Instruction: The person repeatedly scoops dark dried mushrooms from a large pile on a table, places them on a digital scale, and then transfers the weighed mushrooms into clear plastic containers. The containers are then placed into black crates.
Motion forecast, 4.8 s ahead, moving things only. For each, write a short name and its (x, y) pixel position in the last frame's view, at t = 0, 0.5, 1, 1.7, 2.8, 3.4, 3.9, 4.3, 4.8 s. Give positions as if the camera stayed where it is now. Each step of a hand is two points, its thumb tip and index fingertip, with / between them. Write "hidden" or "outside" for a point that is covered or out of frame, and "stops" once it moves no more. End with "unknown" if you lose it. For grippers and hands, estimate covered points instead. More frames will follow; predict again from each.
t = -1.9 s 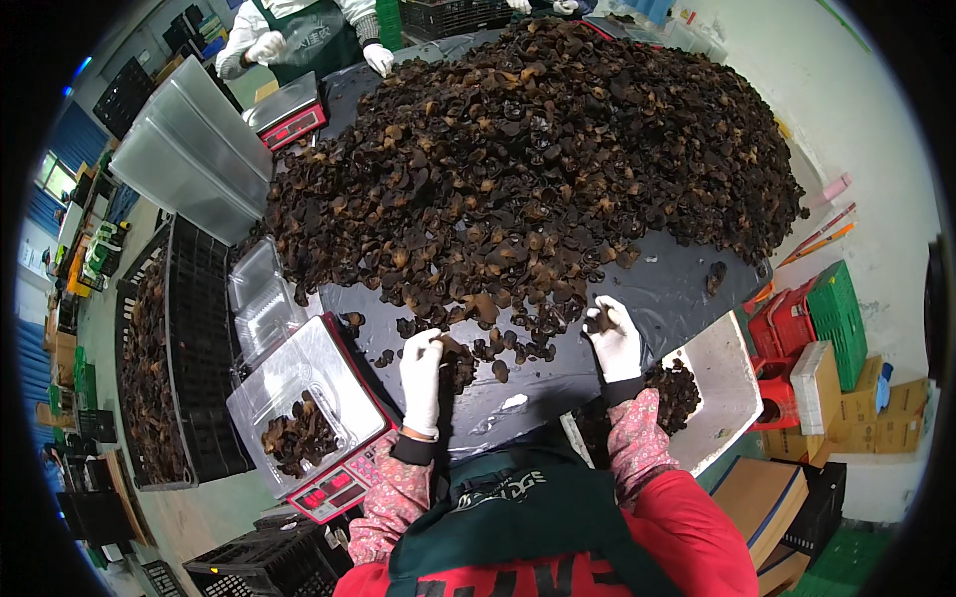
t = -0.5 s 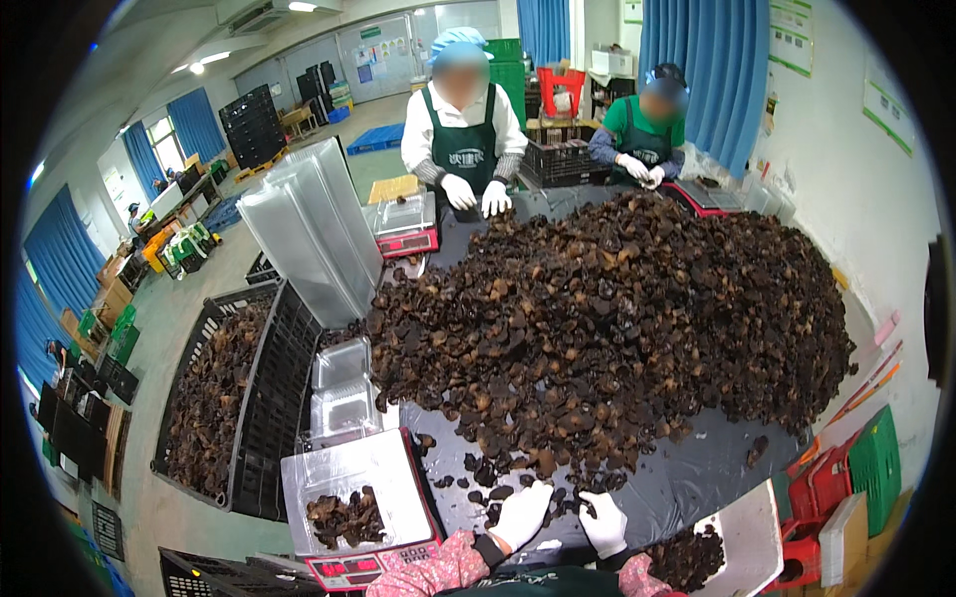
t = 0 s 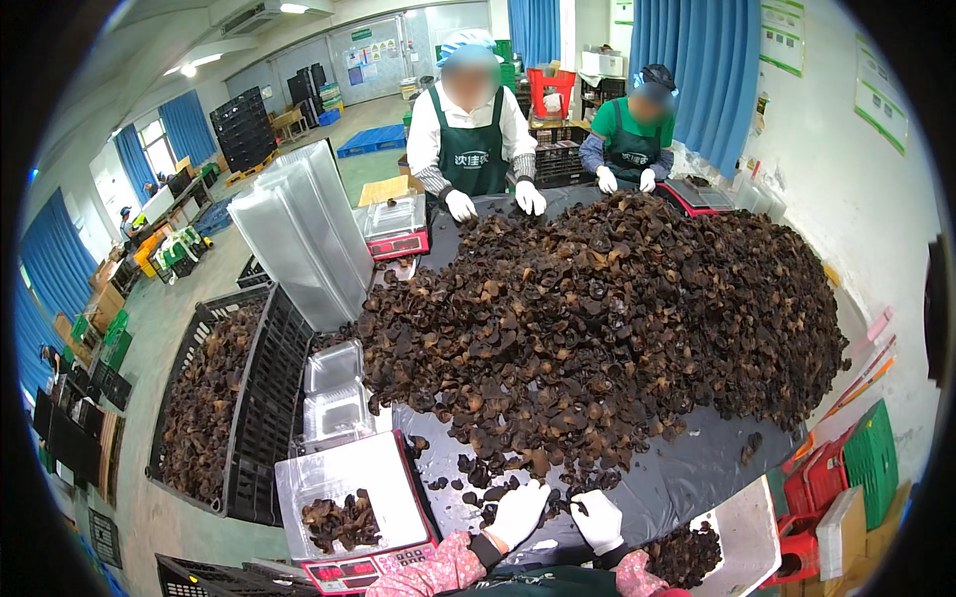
handful of dark mushrooms: hidden hidden hidden hidden hidden (499, 563) (487, 564) (486, 569) (528, 520)
left hand: (541, 501)/(545, 491) (535, 492)/(542, 478) (310, 518)/(302, 501) (361, 523)/(335, 498) (485, 540)/(503, 539) (490, 554)/(504, 543) (485, 544)/(503, 544) (488, 553)/(500, 544) (520, 516)/(521, 498)
right hand: (574, 508)/(575, 502) (587, 492)/(588, 489) (426, 508)/(421, 503) (373, 526)/(356, 498) (522, 504)/(523, 498) (506, 486)/(508, 477) (501, 545)/(499, 530) (517, 505)/(518, 497) (544, 502)/(526, 505)

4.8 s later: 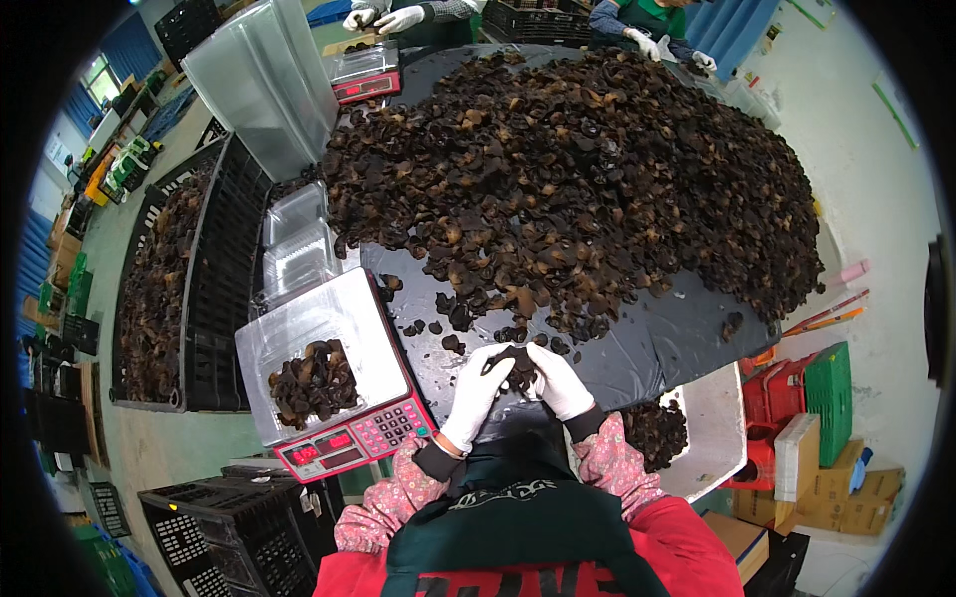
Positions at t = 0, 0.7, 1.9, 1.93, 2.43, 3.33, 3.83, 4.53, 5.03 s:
handful of dark mushrooms: (514, 369) (226, 413) (265, 380) (271, 371) (288, 371) hidden hidden hidden hidden
handful of dark mushrooms: hidden hidden hidden hidden hidden (496, 378) (476, 392) (510, 331) (504, 339)
left hand: (506, 363)/(506, 343) (223, 412)/(219, 405) (261, 390)/(255, 379) (268, 383)/(260, 371) (305, 377)/(285, 362) (507, 385)/(502, 370) (484, 402)/(482, 376) (516, 338)/(503, 329) (504, 342)/(500, 329)
right hand: (531, 347)/(511, 352) (523, 345)/(506, 337) (295, 341)/(283, 333) (300, 337)/(290, 331) (586, 368)/(578, 368) (542, 376)/(520, 361) (543, 351)/(546, 334) (578, 345)/(574, 333) (555, 362)/(553, 356)

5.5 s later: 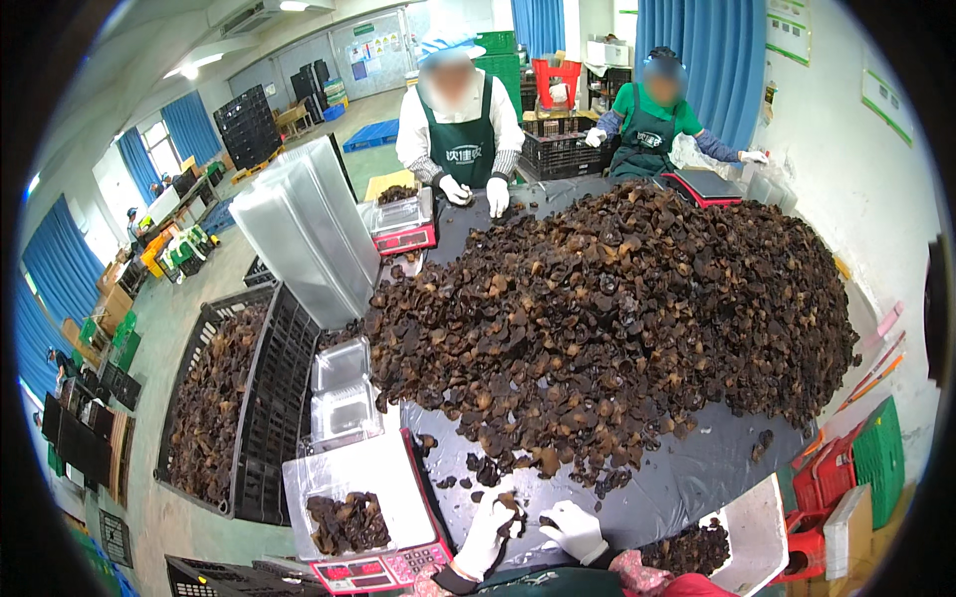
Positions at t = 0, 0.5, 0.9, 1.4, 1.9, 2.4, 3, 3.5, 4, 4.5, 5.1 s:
handful of dark mushrooms: (509, 515) (469, 548) (457, 566) (296, 554) (274, 521) (312, 515) hidden hidden hidden hidden hidden
left hand: (510, 509)/(510, 488) (467, 544)/(472, 524) (441, 542)/(460, 550) (273, 538)/(272, 525) (276, 513)/(268, 497) (321, 521)/(307, 501) (536, 497)/(535, 489) (466, 565)/(484, 552) (356, 587)/(366, 576) (321, 551)/(317, 537) (324, 551)/(348, 542)
right hand: (543, 527)/(546, 516) (558, 512)/(558, 502) (544, 503)/(547, 500) (488, 496)/(499, 490) (420, 508)/(423, 499) (418, 497)/(416, 487) (559, 471)/(553, 468) (452, 491)/(444, 473) (399, 479)/(396, 471) (393, 437)/(399, 428) (389, 499)/(394, 493)

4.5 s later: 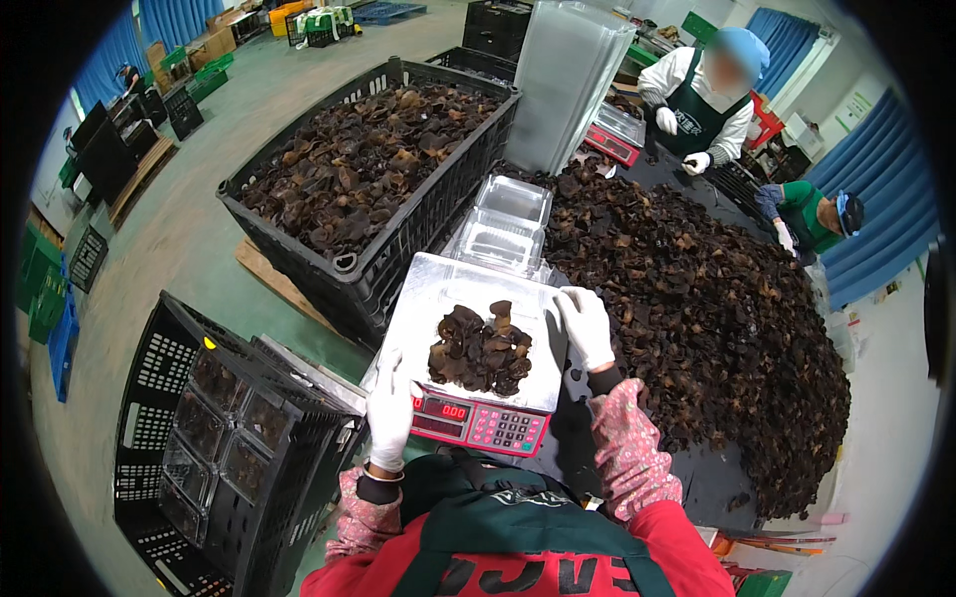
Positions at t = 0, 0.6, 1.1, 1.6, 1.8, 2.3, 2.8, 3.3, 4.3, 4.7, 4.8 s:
clear plastic clamshell container: (484, 331) (483, 348) (490, 352) (423, 350) (262, 419) (242, 513) (230, 522) hidden hidden hidden hidden
clear plastic clamshell container: (505, 225) (505, 225) (505, 225) (505, 225) (505, 225) (505, 225) (505, 225) (507, 222) (516, 224) (519, 224) (508, 162)
left hand: (407, 369)/(405, 350) (406, 369)/(433, 372) (435, 382)/(443, 370) (349, 409)/(337, 373) (247, 465)/(234, 436) (231, 526)/(232, 524) (184, 436)/(187, 425) (497, 262)/(494, 254) (493, 242)/(491, 242) (504, 184)/(500, 185) (502, 171)/(497, 172)
right hand: (561, 297)/(565, 292) (548, 352)/(551, 349) (543, 392)/(529, 400) (490, 418)/(486, 416) (394, 506)/(361, 478) (471, 390)/(460, 396) (544, 395)/(529, 401) (596, 464)/(594, 460) (595, 477)/(595, 472) (586, 402)/(600, 396) (586, 397)/(597, 394)

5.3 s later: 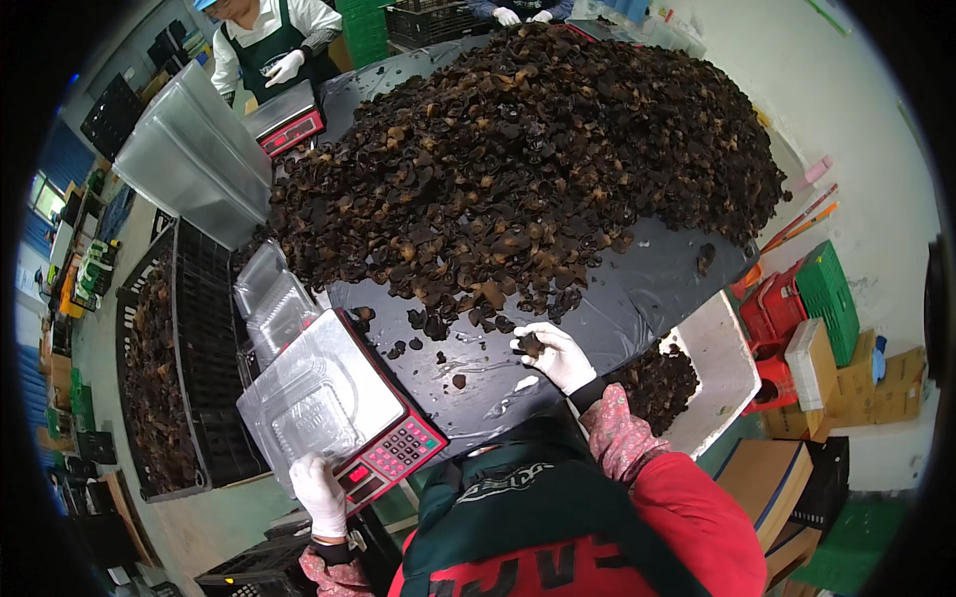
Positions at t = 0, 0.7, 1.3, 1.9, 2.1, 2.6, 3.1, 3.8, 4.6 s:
small clump of dark mushrooms: hidden hidden (436, 317) (324, 393) (316, 419) (315, 429) stops
left hand: (325, 465)/(323, 457) (466, 386)/(454, 377) (443, 326)/(429, 312) (307, 410)/(306, 395) (305, 426)/(303, 412) (459, 349)/(455, 339) (442, 338)/(444, 323) (466, 309)/(463, 311) (456, 384)/(452, 379)
right hand: (540, 333)/(526, 329) (470, 314)/(483, 277) (525, 287)/(519, 291) (506, 299)/(507, 303) (514, 301)/(507, 306) (625, 363)/(634, 357) (487, 332)/(495, 318) (538, 321)/(531, 325) (487, 332)/(482, 318)

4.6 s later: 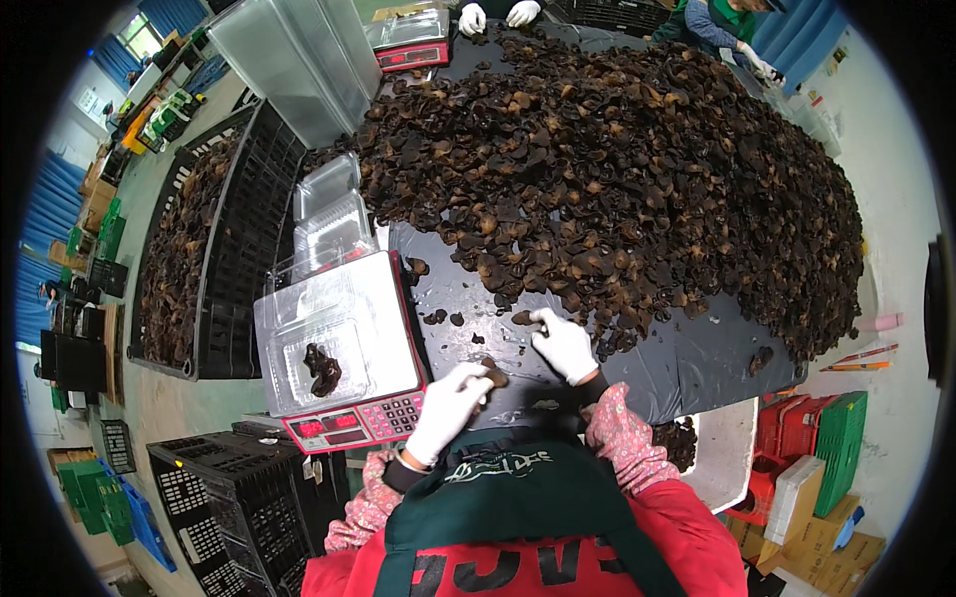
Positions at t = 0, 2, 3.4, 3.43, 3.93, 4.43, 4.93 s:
left hand: (482, 378)/(480, 370) (562, 439)/(575, 417) (540, 298)/(549, 314) (546, 300)/(553, 318) (580, 349)/(576, 340) (572, 323)/(580, 324) (599, 307)/(594, 298)
right hand: (533, 335)/(534, 319) (578, 417)/(570, 405) (584, 331)/(596, 327) (579, 328)/(593, 326) (635, 371)/(632, 359) (608, 373)/(617, 368) (637, 329)/(646, 317)

